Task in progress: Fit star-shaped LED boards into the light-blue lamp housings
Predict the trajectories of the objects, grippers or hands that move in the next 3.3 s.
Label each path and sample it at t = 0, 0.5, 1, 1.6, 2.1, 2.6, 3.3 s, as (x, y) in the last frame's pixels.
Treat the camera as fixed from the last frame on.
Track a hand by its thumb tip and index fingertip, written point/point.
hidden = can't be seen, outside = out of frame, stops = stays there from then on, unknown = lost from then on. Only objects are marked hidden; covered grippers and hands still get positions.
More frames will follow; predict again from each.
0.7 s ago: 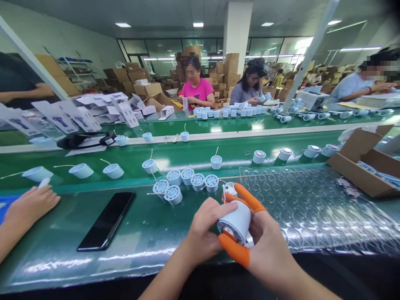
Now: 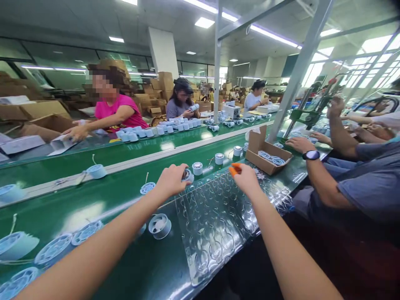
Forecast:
light-blue lamp housing: (187, 176) (165, 180) stops
light-blue lamp housing: (148, 189) (153, 195) (147, 262) (142, 273) (153, 265) (155, 263) (148, 282)
star-shaped LED board: hidden hidden hidden (200, 209) (201, 209) (200, 211) (165, 228)
left hand: (187, 183)/(186, 171) (163, 188)/(156, 180) (146, 293)/(145, 256) (123, 261)/(128, 266) (130, 255)/(125, 274) (129, 256)/(126, 274) (117, 283)/(126, 282)
right hand: (229, 170)/(231, 166) (249, 171)/(255, 171) (228, 183)/(227, 180) (205, 216)/(200, 199) (204, 215)/(202, 201) (204, 218)/(199, 208) (180, 230)/(164, 212)

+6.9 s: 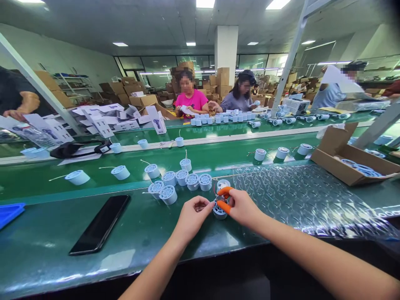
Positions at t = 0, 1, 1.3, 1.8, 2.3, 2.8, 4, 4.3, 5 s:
light-blue lamp housing: (220, 209) (214, 213) (216, 208) (218, 210) (218, 210) (218, 210) (222, 210) (224, 216) (234, 219)
star-shaped LED board: (219, 200) (219, 206) (222, 203) (220, 206) (219, 207) (220, 207) (224, 214) (225, 215) (235, 227)
left hand: (215, 203)/(210, 207) (206, 207)/(217, 203) (207, 206)/(212, 203) (211, 212)/(221, 203) (210, 215)/(220, 204) (225, 220)/(222, 210) (228, 221)/(221, 213) (227, 224)/(224, 205) (242, 238)/(234, 197)
right hand: (219, 204)/(217, 198) (221, 216)/(214, 202) (227, 211)/(219, 199) (225, 211)/(219, 206) (222, 212)/(219, 209) (223, 211)/(221, 207) (228, 204)/(223, 204) (227, 219)/(236, 192) (238, 226)/(249, 195)

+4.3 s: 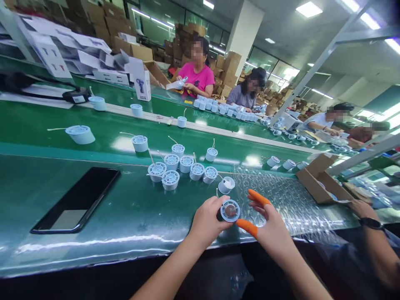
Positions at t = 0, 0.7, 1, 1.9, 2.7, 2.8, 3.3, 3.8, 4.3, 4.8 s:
light-blue lamp housing: (229, 212) (255, 221) (260, 225) (266, 220) (265, 230) (264, 231) (260, 232) (261, 228) (268, 224) (264, 224)
star-shaped LED board: (230, 212) (255, 229) (259, 239) (269, 220) (262, 228) (260, 229) (257, 229) (262, 223) (268, 235) (264, 230)
left hand: (231, 220)/(230, 202) (267, 243)/(251, 200) (269, 257)/(262, 207) (259, 231)/(271, 212) (253, 217)/(262, 222) (250, 216)/(258, 222) (259, 218)/(251, 216) (253, 213)/(252, 213) (282, 255)/(265, 205) (276, 254)/(265, 211)
right hand: (238, 218)/(248, 194) (263, 231)/(264, 201) (257, 247)/(264, 213) (279, 218)/(264, 206) (272, 222)/(255, 208) (269, 221)/(254, 208) (267, 221)/(251, 210) (270, 222)/(255, 208) (259, 237)/(270, 210) (262, 230)/(268, 206)

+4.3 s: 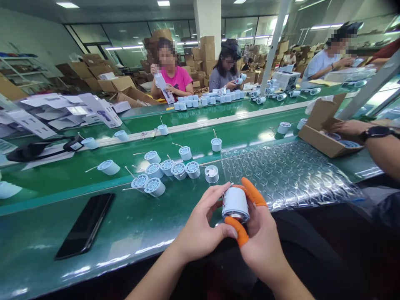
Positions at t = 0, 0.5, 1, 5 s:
light-blue lamp housing: (235, 205) (232, 208) (238, 138) hidden
empty clear plastic tray: (288, 173) (288, 173) (284, 183) (303, 286)
left hand: (241, 236)/(232, 186) (248, 234)/(240, 191) (252, 139)/(243, 133) unknown
right hand: (229, 220)/(240, 189) (235, 212)/(248, 184) (264, 214)/(261, 193) unknown

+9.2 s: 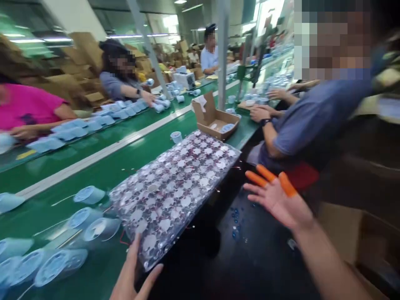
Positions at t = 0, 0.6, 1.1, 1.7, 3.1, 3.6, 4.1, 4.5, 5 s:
light-blue lamp housing: (84, 218) (84, 218) (84, 218) (84, 218) outside (106, 292) outside (104, 292) (98, 299)
star-shaped LED board: hidden hidden hidden hidden (126, 227) (91, 289) outside outside outside
left hand: (154, 261)/(137, 236) (162, 260)/(141, 227) outside/(109, 299) (77, 299)/(98, 271) outside outside outside outside/(77, 296) outside
right hand: (282, 172)/(258, 165) outside/(251, 287) (206, 200)/(207, 199) (199, 206)/(205, 199) (112, 231)/(132, 216) outside/(101, 271) outside outside outside

